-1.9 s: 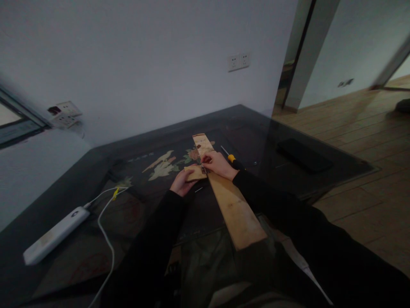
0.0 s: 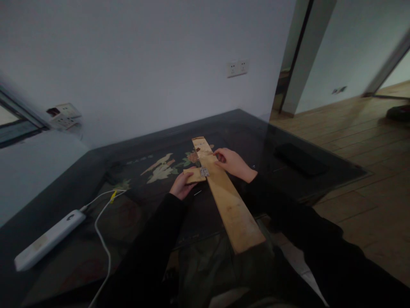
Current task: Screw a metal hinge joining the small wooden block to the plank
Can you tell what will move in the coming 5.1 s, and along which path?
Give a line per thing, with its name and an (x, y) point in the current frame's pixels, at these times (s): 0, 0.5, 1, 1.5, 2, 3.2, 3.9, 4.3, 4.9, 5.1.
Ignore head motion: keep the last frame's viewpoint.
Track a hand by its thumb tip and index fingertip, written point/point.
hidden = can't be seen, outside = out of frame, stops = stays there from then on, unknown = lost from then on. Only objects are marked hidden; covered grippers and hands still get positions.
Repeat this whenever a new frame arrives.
yellow and black screwdriver: (230, 161) (230, 161) (227, 141) (227, 148) (228, 148) (216, 143) (203, 144) stops
right hand: (216, 164)/(214, 157) (234, 170)/(230, 160) (239, 134)/(240, 133) (237, 139)/(239, 137) (238, 138)/(240, 137) (220, 132)/(222, 124) (202, 131)/(203, 120) (195, 132)/(198, 126) (196, 131)/(203, 126) (196, 129)/(203, 126)

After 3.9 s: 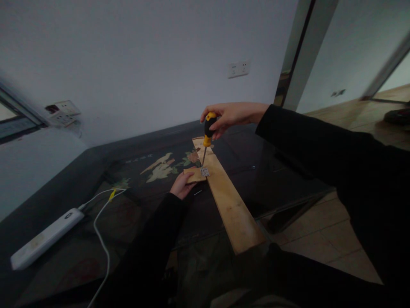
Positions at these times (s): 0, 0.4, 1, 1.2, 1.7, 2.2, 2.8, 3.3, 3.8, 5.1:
right hand: (206, 128)/(207, 118) (198, 129)/(202, 123) (200, 129)/(207, 123) (199, 126)/(207, 124) (203, 132)/(204, 131) (200, 130)/(200, 127) (196, 128)/(199, 124) (196, 126)/(202, 123) (196, 133)/(198, 128) (199, 129)/(205, 125)

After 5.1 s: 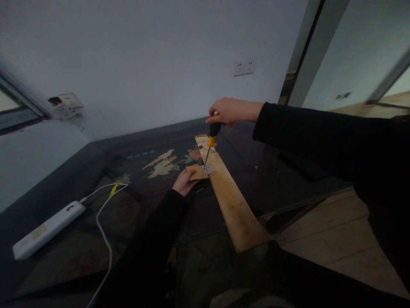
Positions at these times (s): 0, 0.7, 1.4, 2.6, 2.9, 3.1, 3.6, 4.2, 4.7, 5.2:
right hand: (206, 126)/(212, 122) (206, 130)/(209, 124) (210, 132)/(210, 126) (205, 128)/(208, 127) (207, 132)/(205, 126) (206, 131)/(205, 127) (208, 134)/(204, 128) (206, 128)/(205, 124) (205, 130)/(205, 126) (202, 135)/(199, 129)

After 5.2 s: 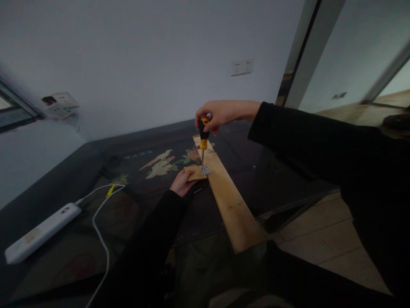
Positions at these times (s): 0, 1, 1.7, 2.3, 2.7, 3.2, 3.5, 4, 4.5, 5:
yellow and black screwdriver: (204, 144) (195, 145) (190, 151) (188, 152) (188, 152) (188, 151) (188, 153) (188, 151) (215, 133) (236, 146)
small wooden block: (196, 173) (200, 174) (202, 175) (201, 175) (202, 175) (202, 176) (201, 176) (201, 176) (202, 176) (205, 175)
left hand: (195, 171)/(196, 165) (207, 180)/(199, 166) (206, 182)/(203, 167) (205, 183)/(203, 168) (204, 182)/(205, 168) (203, 183)/(205, 168) (204, 183)/(204, 168) (204, 183)/(205, 170) (204, 184)/(204, 168) (203, 183)/(203, 181)
right hand: (200, 135)/(197, 129) (178, 131)/(181, 129) (171, 146)/(167, 143) (163, 145)/(164, 143) (162, 147)/(166, 140) (162, 144)/(165, 141) (168, 147)/(163, 142) (168, 142)/(164, 137) (219, 111)/(222, 109) (249, 135)/(251, 141)

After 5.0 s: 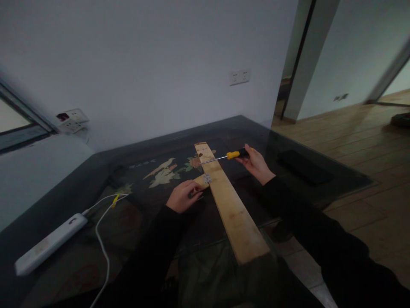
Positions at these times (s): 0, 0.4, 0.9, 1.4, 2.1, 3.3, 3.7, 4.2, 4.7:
yellow and black screwdriver: (233, 155) (233, 156) (233, 157) (236, 155) (235, 155) (197, 156) (196, 158) (189, 163) (187, 166)
small metal screw: (200, 198) (200, 198) (201, 192) (204, 176) (205, 181) stops
left hand: (201, 192)/(201, 190) (202, 200)/(200, 197) (205, 195)/(203, 195) (205, 176)/(202, 176) (207, 182)/(205, 182) stops
right hand: (244, 144)/(246, 149) (245, 146)/(247, 150) (247, 146)/(249, 151) (250, 144)/(252, 150) (249, 144)/(251, 149) (186, 143)/(195, 138) (183, 146)/(189, 141) (167, 159)/(172, 151) (161, 162)/(164, 156)

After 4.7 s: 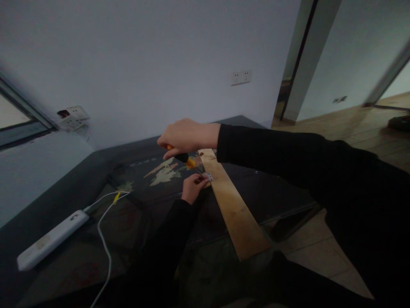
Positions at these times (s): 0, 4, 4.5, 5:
right hand: (165, 158)/(168, 152) (174, 153)/(172, 151) (167, 155)/(171, 147) (166, 154)/(167, 146)

